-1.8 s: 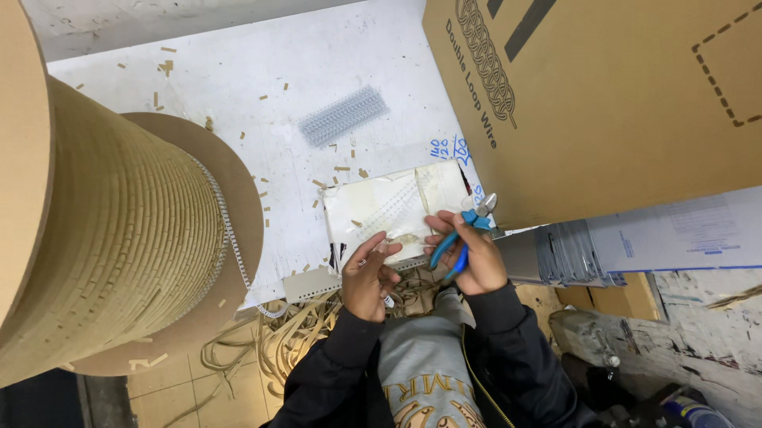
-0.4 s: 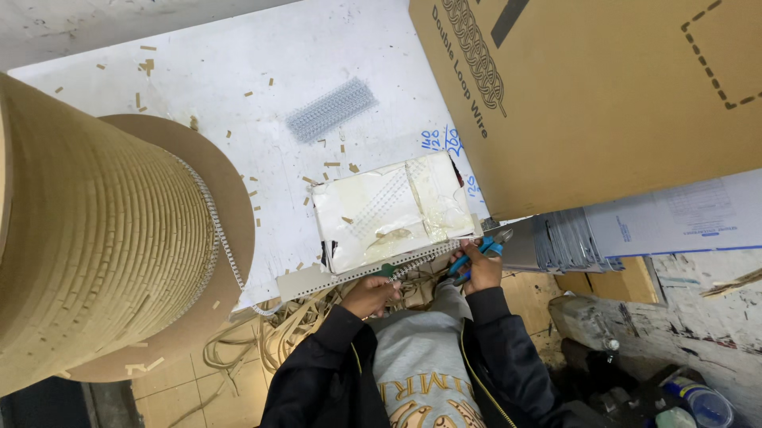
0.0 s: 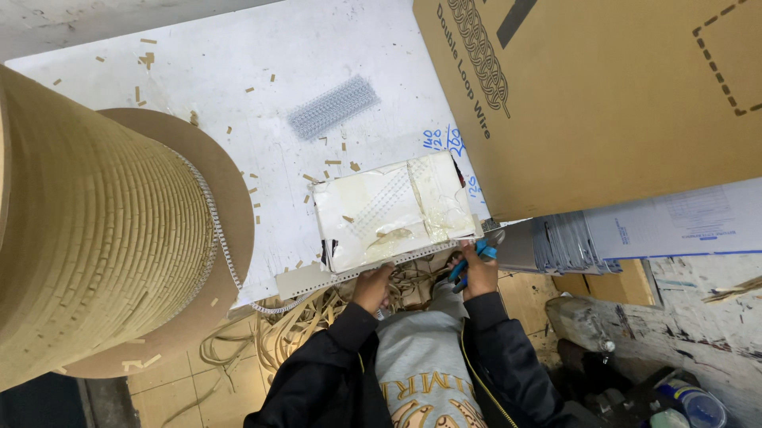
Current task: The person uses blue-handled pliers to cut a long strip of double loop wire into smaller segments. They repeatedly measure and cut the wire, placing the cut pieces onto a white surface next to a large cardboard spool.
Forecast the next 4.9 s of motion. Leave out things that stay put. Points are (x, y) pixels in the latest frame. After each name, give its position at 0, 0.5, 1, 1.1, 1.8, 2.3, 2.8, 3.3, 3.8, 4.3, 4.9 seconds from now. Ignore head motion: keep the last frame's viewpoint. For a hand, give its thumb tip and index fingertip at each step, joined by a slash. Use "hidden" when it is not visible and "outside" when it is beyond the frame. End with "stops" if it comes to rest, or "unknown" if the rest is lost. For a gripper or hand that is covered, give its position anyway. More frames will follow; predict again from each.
blue-handled cutting pliers: (479, 252) (478, 256) (475, 259) (474, 263) (409, 280) (410, 279) (409, 277) (433, 277) (473, 255) (477, 256) (463, 222)
short white wire segment: hidden hidden hidden hidden hidden hidden (434, 250) (435, 251) (426, 253) (436, 263) (409, 231)
left hand: (390, 266)/(390, 286) (392, 271)/(394, 282) (390, 271)/(395, 282) (390, 271)/(394, 280) (389, 267)/(393, 269) (403, 264)/(399, 276) (400, 258)/(413, 270) (401, 261)/(405, 269) (394, 262)/(404, 266) (412, 277)/(417, 271) (388, 250)/(393, 237)
right hand: (460, 242)/(463, 249) (462, 243)/(461, 247) (458, 250)/(458, 257) (456, 253)/(456, 262) (405, 284)/(406, 282) (404, 282)/(406, 289) (401, 279)/(408, 287) (421, 275)/(425, 287) (457, 241)/(457, 252) (463, 243)/(461, 254) (451, 210)/(435, 210)

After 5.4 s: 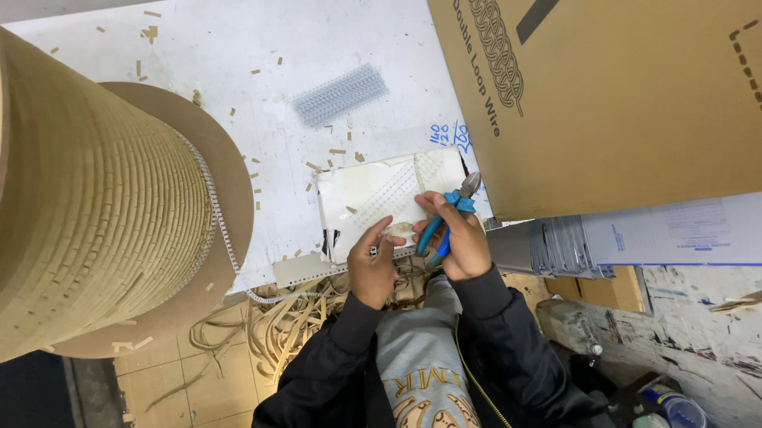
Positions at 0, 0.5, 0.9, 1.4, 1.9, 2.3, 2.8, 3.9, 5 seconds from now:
blue-handled cutting pliers: (454, 208) (437, 224) (447, 265) (484, 251) (480, 251) (438, 273) (405, 274) (486, 261) (418, 281)
left hand: (384, 240)/(389, 218) (378, 247)/(391, 243) (422, 266)/(423, 274) (385, 272)/(383, 291) (379, 264)/(383, 283) (385, 269)/(393, 275) (393, 265)/(397, 268) (413, 281)/(415, 271) (396, 252)/(417, 270)
right hand: (438, 196)/(425, 194) (412, 225)/(406, 226) (427, 264)/(432, 268) (462, 237)/(468, 242) (459, 238)/(466, 242) (426, 269)/(428, 270) (395, 277)/(403, 276) (470, 249)/(467, 254) (392, 290)/(395, 285)

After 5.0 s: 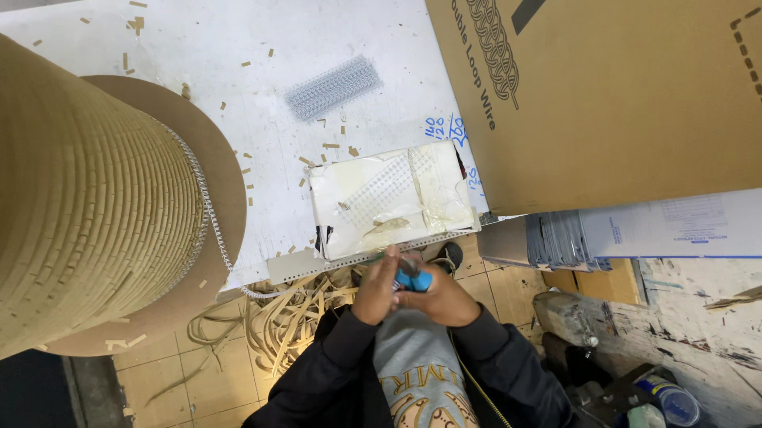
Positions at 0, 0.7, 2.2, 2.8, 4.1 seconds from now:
blue-handled cutting pliers: (412, 277) (479, 246) (399, 269) (472, 251) (441, 199)
short white wire segment: hidden hidden hidden (427, 244) (391, 199)
left hand: (390, 248)/(412, 265) (381, 276)/(385, 288) (385, 255)/(393, 266) (396, 254)/(390, 261) (367, 235)/(366, 221)
right hand: (386, 286)/(389, 281) (461, 231)/(467, 233) (393, 275)/(398, 274) (465, 234)/(454, 245) (421, 196)/(418, 189)

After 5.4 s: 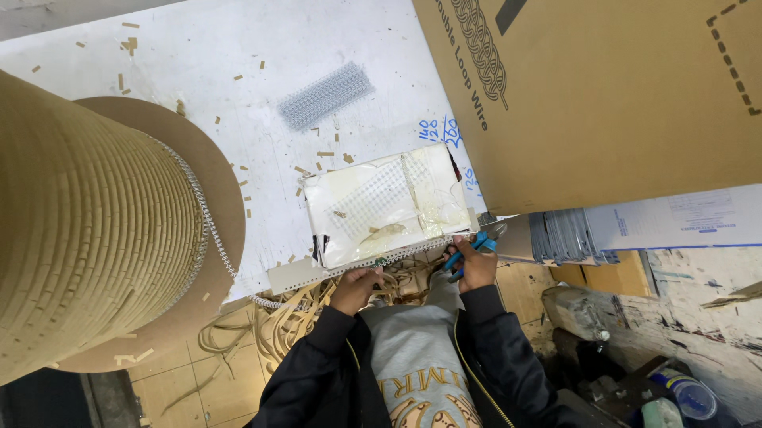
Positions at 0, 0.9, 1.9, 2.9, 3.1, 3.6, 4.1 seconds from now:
blue-handled cutting pliers: (476, 244) (401, 270) (469, 249) (471, 250) (462, 255) (453, 218) (420, 280)
long double loop wire strip: (254, 298) (261, 299) (260, 299) (257, 340) (233, 344) (251, 334) (254, 313)
short white wire segment: hidden hidden (423, 247) (405, 271) (399, 274) (377, 225) hidden
left hand: (381, 271)/(382, 285) (382, 262)/(392, 273) (396, 261)/(399, 263) (362, 312)/(368, 289) (361, 303)/(366, 287) (355, 269)/(355, 257) (395, 258)/(420, 270)
right hand: (455, 235)/(463, 236) (401, 275)/(402, 268) (456, 236)/(453, 244) (442, 245)/(434, 246) (443, 248)/(429, 246) (436, 217)/(424, 211) (401, 297)/(402, 291)

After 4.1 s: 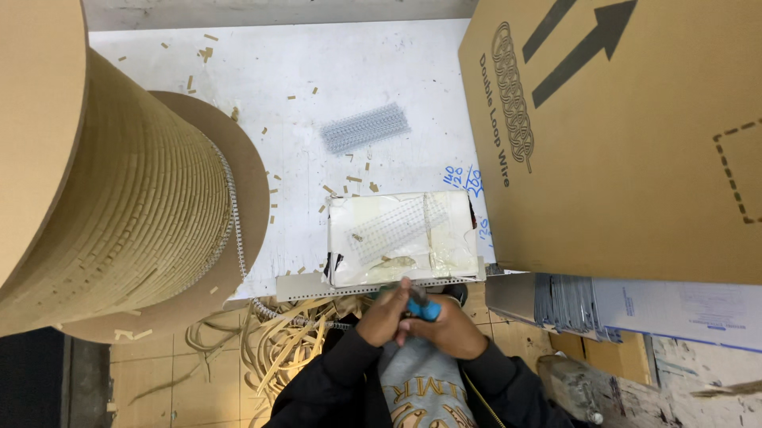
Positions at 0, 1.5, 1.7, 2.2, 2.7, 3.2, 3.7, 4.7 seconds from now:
blue-handled cutting pliers: (420, 307) (478, 292) (467, 300) (400, 303) (429, 313) (476, 296) (469, 262) (399, 318)
long double loop wire strip: (258, 307) (285, 307) (283, 308) (285, 308) (287, 310) (285, 308) (281, 318) (267, 323)
short white wire segment: hidden hidden hidden hidden (432, 286) (430, 288) (403, 245) hidden
left hand: (400, 281)/(421, 298) (380, 293)/(384, 317) (385, 294)/(395, 305) (383, 288)/(391, 304) (397, 288)/(399, 299) (396, 298)/(400, 298) (373, 273)/(374, 259) (315, 358)/(322, 350)
right hand: (399, 319)/(401, 314) (460, 277)/(460, 285) (451, 287)/(447, 305) (393, 308)/(404, 291) (413, 308)/(421, 324) (462, 285)/(460, 293) (454, 254)/(442, 249) (382, 330)/(375, 326)

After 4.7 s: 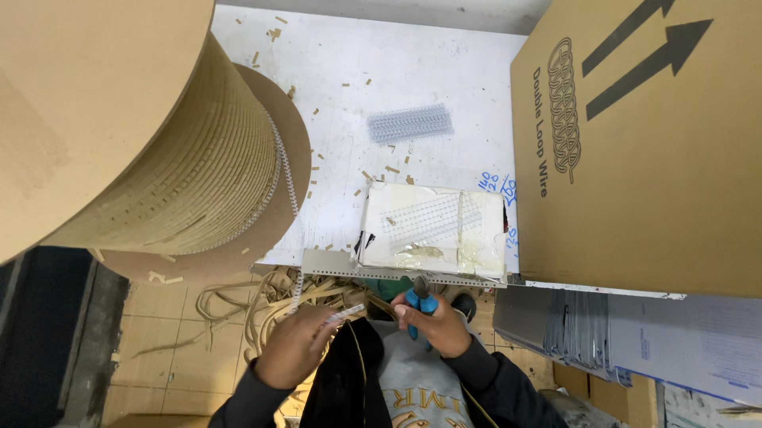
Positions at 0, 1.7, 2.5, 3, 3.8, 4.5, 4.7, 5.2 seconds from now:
blue-handled cutting pliers: (420, 303) (444, 322) (475, 307) (499, 301) (501, 306) (417, 302) (417, 305) (420, 309)
long double loop wire strip: (298, 283) hidden (299, 279) (311, 278) stops
right hand: (403, 312)/(395, 308) (426, 324)/(424, 324) (457, 293)/(455, 295) (481, 285)/(487, 290) (489, 289)/(483, 297) (420, 300)/(422, 293) (417, 313)/(422, 291) (404, 311)/(417, 321)

